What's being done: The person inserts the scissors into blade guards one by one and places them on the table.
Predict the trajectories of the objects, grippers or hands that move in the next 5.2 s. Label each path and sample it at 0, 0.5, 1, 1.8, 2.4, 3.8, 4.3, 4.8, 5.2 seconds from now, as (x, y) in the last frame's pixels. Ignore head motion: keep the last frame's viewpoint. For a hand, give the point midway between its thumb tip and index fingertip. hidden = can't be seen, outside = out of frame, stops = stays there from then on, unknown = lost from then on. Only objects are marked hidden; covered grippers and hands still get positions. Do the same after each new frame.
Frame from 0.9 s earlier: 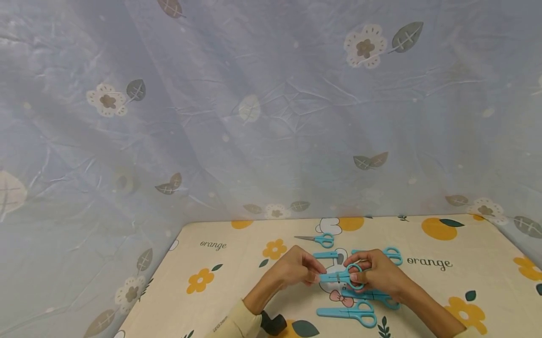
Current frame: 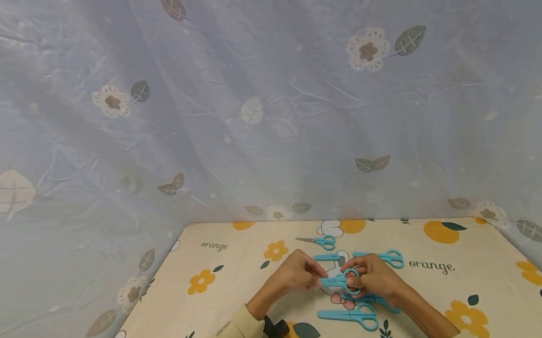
small blue scissors with blade guard: (342, 282) (338, 281) (337, 280) (322, 278) (306, 278) (296, 282) stops
left hand: (322, 280) (320, 278) (318, 276) (304, 272) (291, 273) (283, 275) (287, 266) (301, 255) (312, 248)
right hand: (340, 275) (338, 274) (337, 271) (351, 269) (366, 269) (380, 265) (378, 257) (360, 249) (345, 244)

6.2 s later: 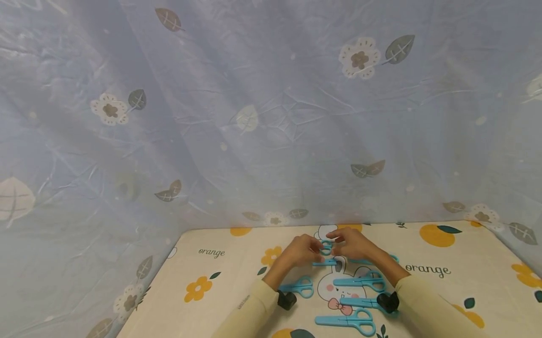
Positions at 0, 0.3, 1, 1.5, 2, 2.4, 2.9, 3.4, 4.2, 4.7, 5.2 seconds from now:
small blue scissors: (324, 247) (324, 247) (324, 245) (324, 244) (325, 244) (323, 246) (318, 246) (317, 246) (318, 246) (327, 244) (348, 251)
blue blade guard: (324, 263) (324, 263) (325, 262) (326, 264) (324, 264) (319, 264) (307, 260) (294, 258) (288, 262) stops
left hand: (322, 255) (323, 257) (321, 261) (320, 264) (320, 264) (314, 263) (303, 261) (289, 258) stops
right hand: (328, 244) (325, 246) (326, 246) (327, 245) (328, 245) (327, 245) (321, 246) (319, 247) (321, 248) (331, 241) (351, 246)

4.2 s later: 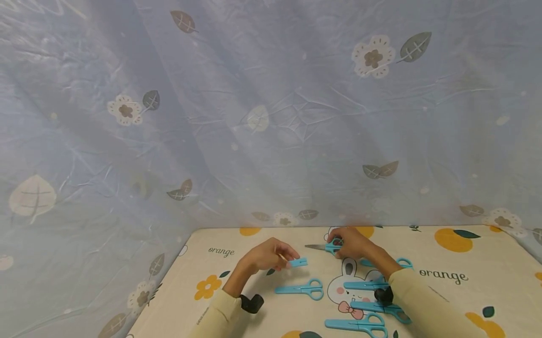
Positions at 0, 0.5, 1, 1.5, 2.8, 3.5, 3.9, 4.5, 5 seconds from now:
small blue scissors: (329, 248) (338, 246) (359, 254) (376, 268) (375, 277) (369, 277) (366, 276) (360, 277) (357, 278)
blue blade guard: (297, 263) (297, 261) (301, 263) (300, 267) (304, 272) (307, 273) (312, 273) (318, 275) (324, 277)
left hand: (293, 262) (294, 260) (297, 261) (296, 265) (299, 270) (302, 272) (306, 271) (312, 273) (319, 275)
right hand: (331, 250) (341, 243) (362, 249) (381, 263) (380, 271) (373, 271) (370, 270) (364, 269) (360, 271)

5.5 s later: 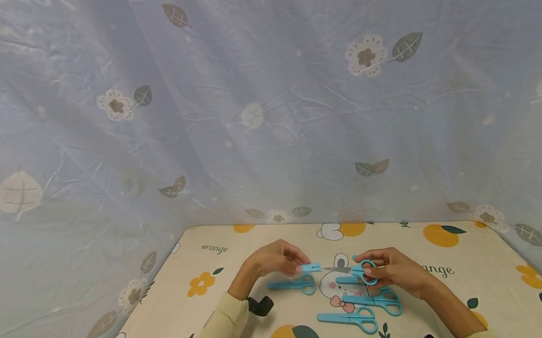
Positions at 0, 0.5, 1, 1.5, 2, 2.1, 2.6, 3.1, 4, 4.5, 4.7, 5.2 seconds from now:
small blue scissors: (352, 270) (351, 270) (349, 270) (345, 272) (343, 273) (343, 273) (344, 275) stops
blue blade guard: (310, 268) (311, 269) (313, 270) (318, 271) (321, 273) (321, 274) (323, 276) (323, 277) (325, 279) (327, 279) stops
left hand: (304, 267) (305, 269) (308, 269) (311, 270) (315, 271) (315, 271) (317, 274) (319, 274) (320, 276) (323, 277) stops
right hand: (356, 264) (355, 263) (353, 264) (349, 266) (345, 268) (345, 269) (346, 270) (346, 273) stops

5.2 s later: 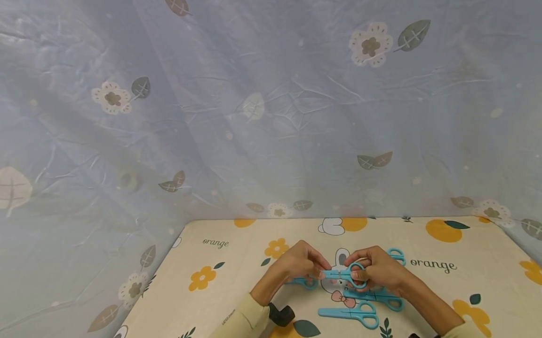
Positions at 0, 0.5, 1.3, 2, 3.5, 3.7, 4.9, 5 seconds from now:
small blue scissors: (344, 274) (343, 273) (343, 274) (342, 270) (337, 262) (335, 262) (323, 258) (322, 258)
blue blade guard: (330, 274) (331, 273) (332, 274) (330, 270) (324, 261) (322, 261) (312, 258) (310, 258)
left hand: (326, 273) (326, 272) (327, 272) (326, 269) (319, 259) (318, 258) (306, 255) (305, 255)
right hand: (344, 268) (344, 267) (342, 268) (339, 266) (339, 255) (338, 254) (345, 256) (347, 256)

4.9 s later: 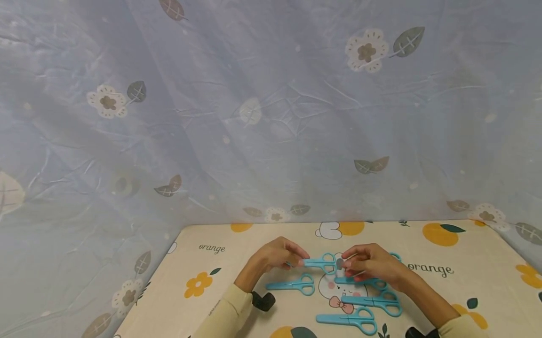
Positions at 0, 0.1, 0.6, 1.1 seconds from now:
right hand: (342, 261) (344, 261) (354, 262) (368, 260)

